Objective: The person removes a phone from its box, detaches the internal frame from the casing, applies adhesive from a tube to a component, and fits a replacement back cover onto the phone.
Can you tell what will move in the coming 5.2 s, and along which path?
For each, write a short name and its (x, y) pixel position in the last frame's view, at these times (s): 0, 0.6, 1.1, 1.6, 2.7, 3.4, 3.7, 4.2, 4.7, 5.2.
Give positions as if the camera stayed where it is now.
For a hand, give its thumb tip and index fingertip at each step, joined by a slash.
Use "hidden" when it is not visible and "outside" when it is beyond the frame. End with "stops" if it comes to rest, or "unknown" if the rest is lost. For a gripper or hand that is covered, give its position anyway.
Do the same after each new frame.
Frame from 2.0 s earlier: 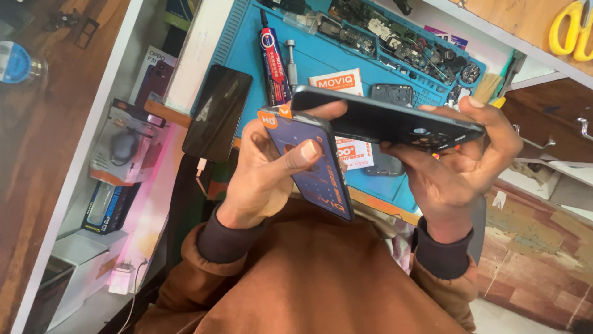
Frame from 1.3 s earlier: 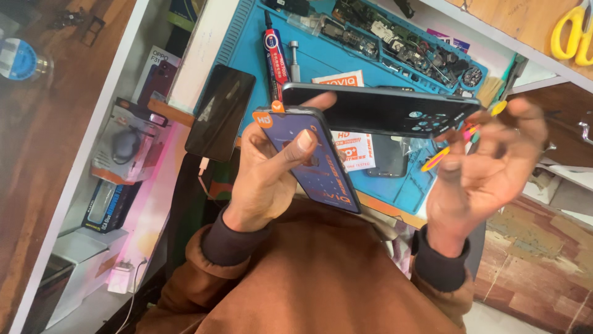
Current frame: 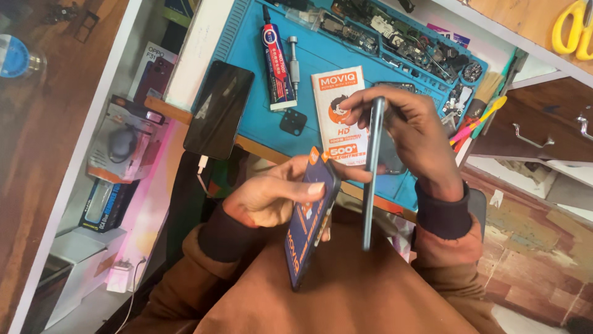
phone inner frame with MOVIQ screen film: (310, 221) (319, 216) (313, 193) (332, 177) (448, 188) (431, 179) (427, 150) (392, 125) (359, 134) (380, 132)
blue-grey phone back casing: (372, 172) (367, 158) (346, 122) (342, 96) (337, 109) (322, 109) (302, 109) (336, 140) stops
left hand: (322, 186)/(362, 177) (330, 206)/(344, 203) (313, 182)/(337, 170) (330, 166)/(352, 88) (302, 154)/(351, 121) (337, 132)/(254, 46) (321, 134)/(250, 44) (352, 166)/(307, 71) (355, 174)/(315, 77) (351, 174)/(313, 78)
right hand: (373, 111)/(352, 103) (363, 89)/(337, 86) (403, 92)/(381, 91) (340, 159)/(307, 172) (442, 134)/(374, 153) (417, 145)/(362, 140) (442, 153)/(411, 158) (393, 141)/(397, 132) (362, 149)/(374, 134) (390, 141)/(388, 137)

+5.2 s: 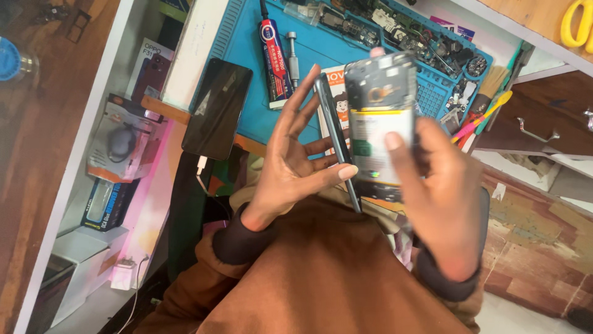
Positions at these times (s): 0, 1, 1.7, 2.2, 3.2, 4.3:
phone inner frame with MOVIQ screen film: (381, 128) (389, 133) (379, 138) (433, 117) (402, 105) (419, 88)
blue-grey phone back casing: (337, 141) (342, 147) (345, 152) (343, 159) (361, 176) (366, 184)
left hand: (351, 173)/(311, 72) (355, 184)/(318, 74) (355, 191)/(323, 84) (354, 203)/(318, 65) (369, 234)/(346, 102) (375, 237)/(357, 103)
right hand: (392, 138)/(389, 133) (408, 128)/(386, 100) (399, 136)/(382, 107) (438, 126)/(432, 94) (369, 148)/(405, 105) (371, 129)/(419, 90)

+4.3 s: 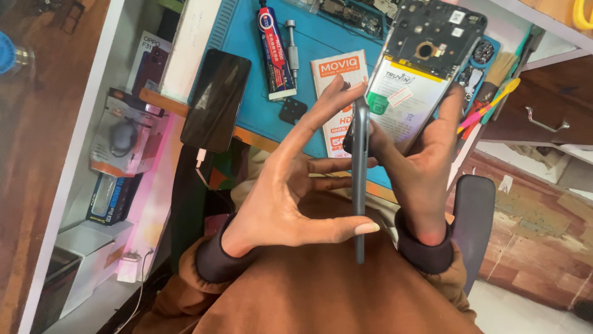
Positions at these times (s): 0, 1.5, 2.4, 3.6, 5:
phone inner frame with MOVIQ screen film: (417, 79) (361, 137) (339, 149) (301, 139) hidden
blue-grey phone back casing: (359, 176) (345, 145) (334, 149) (271, 147) (304, 147)
white and orange MOVIQ packet: (340, 104) (340, 104) (340, 104) (340, 104) (343, 165)
left hand: (369, 230)/(350, 94) (363, 193)/(323, 77) (349, 187)/(320, 72) (310, 162)/(276, 63) (334, 174)/(333, 96)
right hand: (368, 122)/(417, 81) (371, 172)/(378, 132) (349, 173)/(350, 137) (357, 117)/(385, 93) (360, 127)/(339, 130)

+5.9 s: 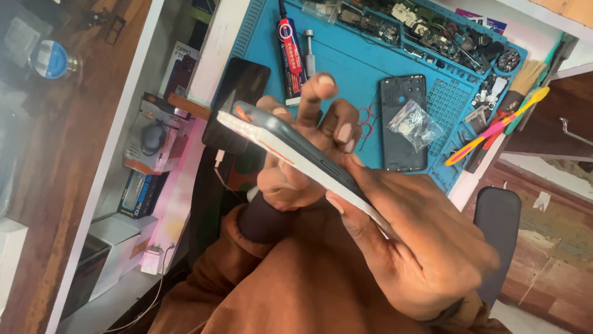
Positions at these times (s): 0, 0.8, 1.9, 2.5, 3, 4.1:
blue-grey phone back casing: (310, 153) (318, 144) (385, 171) (356, 139) (326, 127) (311, 123)
white and orange MOVIQ packet: (304, 169) (318, 171) (391, 192) (378, 138) (345, 117) (322, 117)
left hand: (296, 172)/(281, 120) (294, 142)/(300, 126) (332, 167)/(354, 150) (339, 151)/(324, 62) (314, 118)/(316, 78) (294, 124)/(291, 97)
right hand: (342, 188)/(361, 151) (402, 178)/(417, 148) (397, 147)/(395, 121) (361, 174)/(349, 154) (391, 159)/(397, 113) (361, 176)/(382, 134)

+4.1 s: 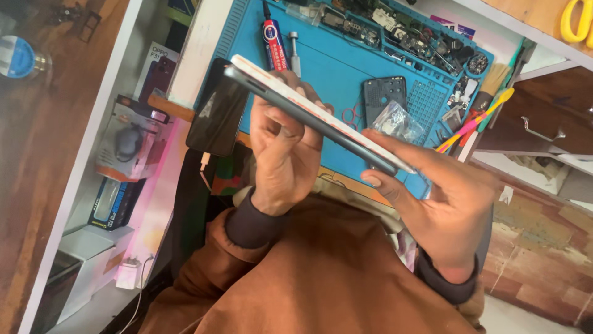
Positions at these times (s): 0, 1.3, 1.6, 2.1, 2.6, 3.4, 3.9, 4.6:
blue-grey phone back casing: (310, 119) (318, 108) (338, 102) (354, 113) (332, 133) (338, 95) (333, 95) (333, 95)
white and orange MOVIQ packet: (322, 113) (326, 92) (359, 67) (370, 76) (359, 118) (317, 89) (307, 84) (307, 84)
small clear plastic bag: (398, 124) (398, 124) (398, 124) (398, 124) (398, 124) (412, 123) (443, 104) (438, 107)
left hand: (293, 121)/(287, 94) (280, 94)/(311, 81) (311, 100)/(286, 60) (287, 78)/(303, 82) (333, 123)/(314, 75) (343, 84)/(313, 44) (352, 112)/(342, 70) (346, 134)/(351, 109)
right hand: (363, 171)/(382, 129) (361, 154)/(376, 120) (396, 127)/(385, 111) (405, 143)/(390, 123) (355, 165)/(352, 142) (409, 134)/(422, 124) (409, 123)/(434, 103) (385, 142)/(400, 134)

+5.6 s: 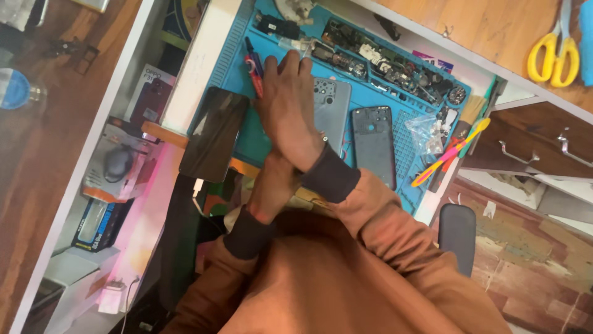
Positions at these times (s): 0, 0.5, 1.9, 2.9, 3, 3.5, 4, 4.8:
red and blue adhesive tube: (256, 74) (398, 101) (493, 186) (297, 155) (320, 154) (415, 156) (419, 151) (402, 192)
small black and silver camera lens piece: hidden (306, 131) (301, 108) (244, 110) (263, 119) (331, 147) stops
black square camera cover plate: (297, 144) (297, 144) (297, 144) (294, 167) (294, 169) (370, 150) (365, 152) (337, 183)
left hand: (306, 170)/(317, 142) (315, 143)/(306, 113) (305, 121)/(298, 95) (254, 124)/(243, 96) (269, 131)/(263, 104) (321, 155)/(326, 126) (294, 144)/(298, 125) (326, 197)/(319, 191)
right hand: (260, 95)/(272, 68) (415, 104)/(411, 92) (517, 169)/(496, 174) (282, 165)/(285, 145) (293, 168)/(302, 152) (384, 148)/(387, 140) (380, 149)/(390, 137) (372, 193)/(375, 186)

